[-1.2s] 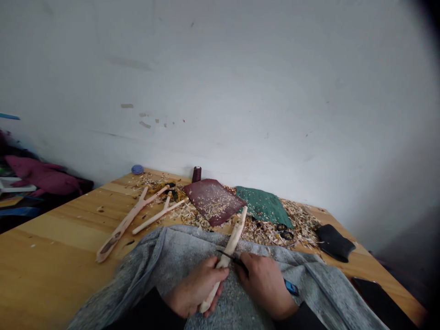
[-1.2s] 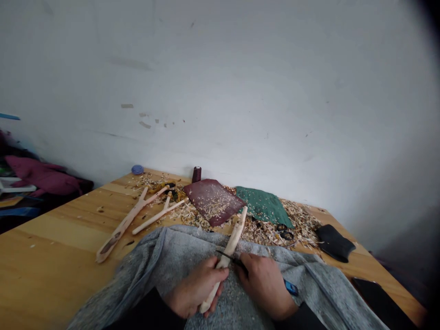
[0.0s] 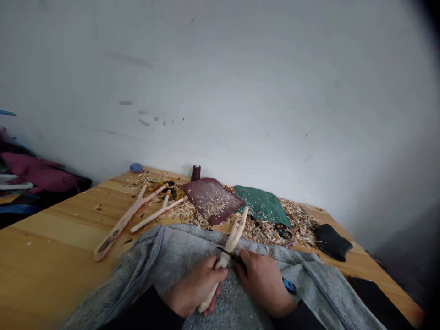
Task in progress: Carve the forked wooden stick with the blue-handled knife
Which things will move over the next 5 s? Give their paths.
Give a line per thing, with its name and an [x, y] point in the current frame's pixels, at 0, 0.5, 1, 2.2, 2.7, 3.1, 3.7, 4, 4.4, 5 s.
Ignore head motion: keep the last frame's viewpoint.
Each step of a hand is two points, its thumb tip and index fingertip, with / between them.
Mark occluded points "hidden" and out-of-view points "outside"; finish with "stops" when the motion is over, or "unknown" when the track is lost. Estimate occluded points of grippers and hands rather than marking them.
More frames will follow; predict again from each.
blue-handled knife: [241, 261] [244, 255] [243, 257] [243, 260] [241, 261] [246, 253] [241, 260] [242, 257] [242, 259] [244, 255]

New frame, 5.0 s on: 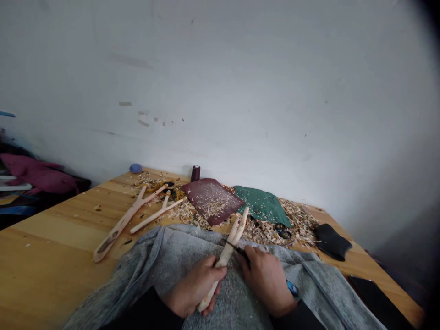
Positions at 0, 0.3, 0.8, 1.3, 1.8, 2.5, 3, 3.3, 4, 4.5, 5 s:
blue-handled knife: [244, 255] [240, 260] [241, 261] [242, 259] [243, 260] [238, 265] [238, 266] [246, 256] [242, 260] [240, 266] [240, 264]
right hand: [244, 256]/[245, 261] [241, 262]/[241, 267] [242, 261]/[244, 266] [243, 260]/[244, 265] [243, 259]/[245, 264] [240, 265]/[240, 269] [240, 266]/[240, 269] [246, 257]/[246, 262] [241, 263]/[242, 268] stops

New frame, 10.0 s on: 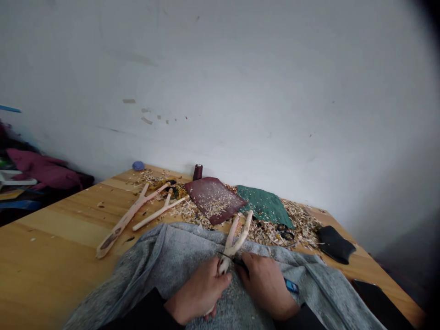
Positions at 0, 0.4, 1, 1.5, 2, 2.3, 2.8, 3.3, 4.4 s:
pale forked wooden stick: [227, 258] [227, 257] [227, 258] [227, 257] [227, 257] [227, 257] [230, 258] [227, 245] [227, 244]
blue-handled knife: [241, 263] [241, 264] [241, 263] [241, 264] [243, 260] [244, 259] [245, 258] [245, 243] [270, 241]
left hand: [225, 275]/[225, 279] [226, 274]/[225, 278] [227, 275]/[225, 278] [227, 275]/[224, 277] [228, 274]/[224, 277] [226, 273]/[224, 276] [229, 271]/[227, 275] [234, 261]/[228, 259] [238, 246]/[234, 243]
right hand: [243, 266]/[242, 269] [243, 266]/[242, 269] [243, 265]/[242, 268] [243, 265]/[242, 269] [244, 262]/[245, 265] [247, 260]/[247, 263] [248, 259]/[247, 262] [241, 243]/[243, 242] [273, 225]/[268, 219]

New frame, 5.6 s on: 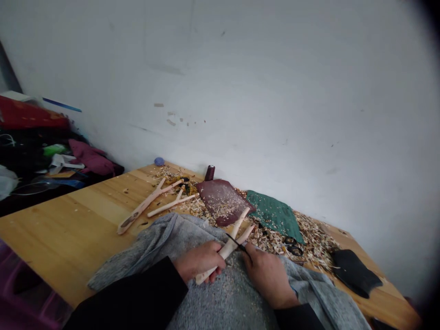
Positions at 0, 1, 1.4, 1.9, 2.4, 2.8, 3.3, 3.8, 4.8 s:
blue-handled knife: [245, 250] [240, 263] [240, 263] [240, 263] [241, 263] [241, 264] [247, 260] [241, 265] [242, 265]
right hand: [247, 254]/[243, 254] [242, 267]/[243, 270] [243, 266]/[244, 270] [243, 267]/[243, 271] [243, 267]/[244, 271] [243, 266]/[244, 270] [248, 263]/[249, 267] [244, 268]/[245, 273] [244, 269]/[246, 273]

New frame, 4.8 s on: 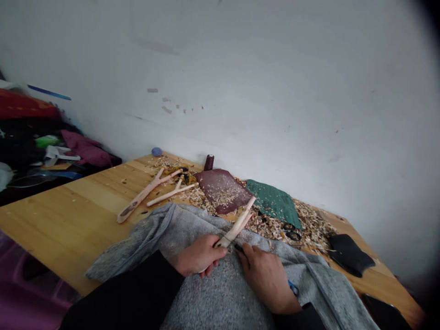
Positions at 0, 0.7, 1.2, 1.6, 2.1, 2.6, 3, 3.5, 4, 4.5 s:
blue-handled knife: [241, 249] [241, 249] [247, 244] [238, 251] [249, 245] [248, 245] [238, 251] [238, 253] [243, 248] [246, 247]
right hand: [243, 253]/[245, 257] [243, 252]/[244, 257] [250, 248]/[250, 252] [243, 254]/[243, 258] [251, 248]/[251, 254] [251, 249]/[250, 254] [245, 255]/[242, 260] [242, 258]/[241, 262] [246, 253]/[245, 258] [249, 251]/[248, 256]

